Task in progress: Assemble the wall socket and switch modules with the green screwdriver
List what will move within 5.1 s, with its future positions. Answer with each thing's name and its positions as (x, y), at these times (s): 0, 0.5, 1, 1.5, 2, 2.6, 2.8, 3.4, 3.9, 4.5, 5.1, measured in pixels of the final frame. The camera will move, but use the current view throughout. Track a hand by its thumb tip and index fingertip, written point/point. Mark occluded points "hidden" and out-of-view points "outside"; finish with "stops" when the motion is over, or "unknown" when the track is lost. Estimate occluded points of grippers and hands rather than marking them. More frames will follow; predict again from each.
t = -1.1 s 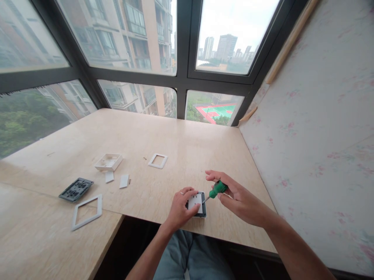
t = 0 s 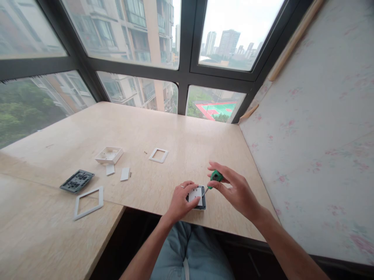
right hand: (210, 182)/(208, 169) (215, 187)/(204, 170) (205, 181)/(205, 177) (204, 177)/(212, 174) (208, 186)/(203, 174) (214, 189)/(206, 176) (211, 184)/(207, 171) (213, 180)/(206, 168) (215, 189)/(209, 183) (205, 185)/(208, 178) (211, 186)/(210, 168)

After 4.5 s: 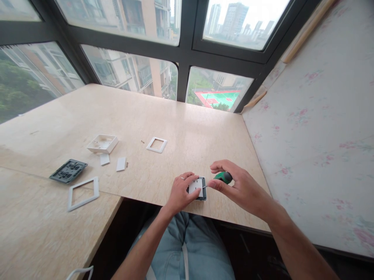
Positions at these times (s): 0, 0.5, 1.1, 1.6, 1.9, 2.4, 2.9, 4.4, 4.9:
green screwdriver: (219, 179) (219, 179) (219, 177) (215, 182) (213, 182) (218, 179) (228, 173) (184, 169) (186, 170)
left hand: (197, 188)/(199, 178) (197, 189)/(199, 178) (197, 189)/(199, 178) (197, 188)/(199, 178) (198, 189)/(199, 178) (197, 189)/(199, 178) (193, 183)/(195, 171) (190, 174)/(185, 163) (191, 176)/(187, 163)
right hand: (209, 179)/(211, 170) (215, 179)/(214, 160) (215, 178)/(210, 164) (220, 182)/(210, 182) (222, 189)/(204, 180) (210, 177)/(227, 178) (229, 172)/(237, 168) (195, 198)/(196, 175) (194, 199)/(196, 177)

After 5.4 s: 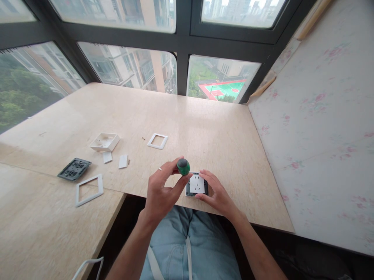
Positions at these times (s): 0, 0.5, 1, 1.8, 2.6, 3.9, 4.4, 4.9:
left hand: (189, 173)/(186, 161) (189, 175)/(186, 162) (189, 173)/(186, 159) (186, 170)/(181, 155) (188, 175)/(185, 152) (196, 166)/(195, 157) (180, 158)/(193, 160) (206, 175)/(192, 162)

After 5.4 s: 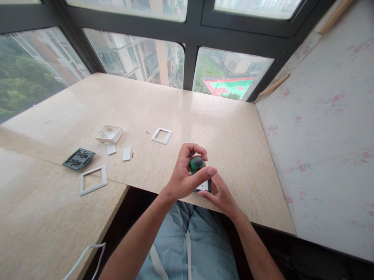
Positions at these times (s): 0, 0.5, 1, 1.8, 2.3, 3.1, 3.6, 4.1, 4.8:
left hand: (211, 168)/(203, 156) (196, 157)/(206, 159) (212, 167)/(203, 156) (213, 159)/(204, 158) (203, 165)/(207, 154) (205, 157)/(196, 154) (203, 166)/(206, 162) (215, 168)/(194, 153) (212, 173)/(198, 154)

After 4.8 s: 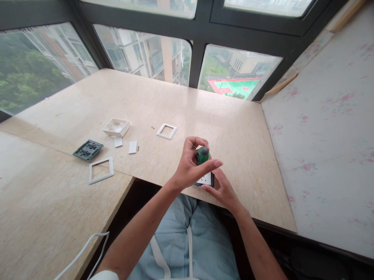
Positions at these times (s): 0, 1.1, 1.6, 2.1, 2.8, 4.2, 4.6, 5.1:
left hand: (218, 163)/(204, 146) (203, 145)/(207, 141) (201, 142)/(213, 146) (211, 150)/(205, 147) (215, 157)/(227, 149) (219, 153)/(220, 149) (212, 150)/(215, 148) (223, 158)/(219, 149)

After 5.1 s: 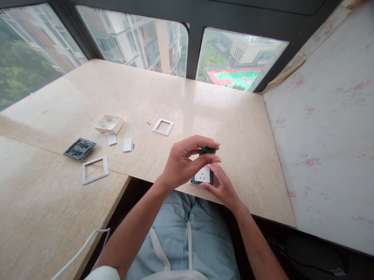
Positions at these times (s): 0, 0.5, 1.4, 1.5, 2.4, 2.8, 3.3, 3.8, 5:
green screwdriver: (205, 154) (197, 151) (170, 167) (177, 171) (244, 177) (254, 174) (246, 174) (234, 169) (234, 169)
left hand: (223, 159)/(218, 147) (215, 150)/(204, 142) (152, 142)/(149, 145) (161, 146)/(158, 148) (169, 160)/(169, 160) (143, 154)/(143, 153) (156, 142)/(151, 135) (169, 136)/(154, 124) (160, 130)/(156, 131)
right hand: (202, 184)/(205, 164) (202, 184)/(205, 164) (205, 188)/(213, 163) (208, 189)/(212, 165) (233, 167)/(234, 160) (244, 164)/(248, 162) (238, 164)/(242, 160) (228, 160)/(233, 154) (229, 164)/(232, 156)

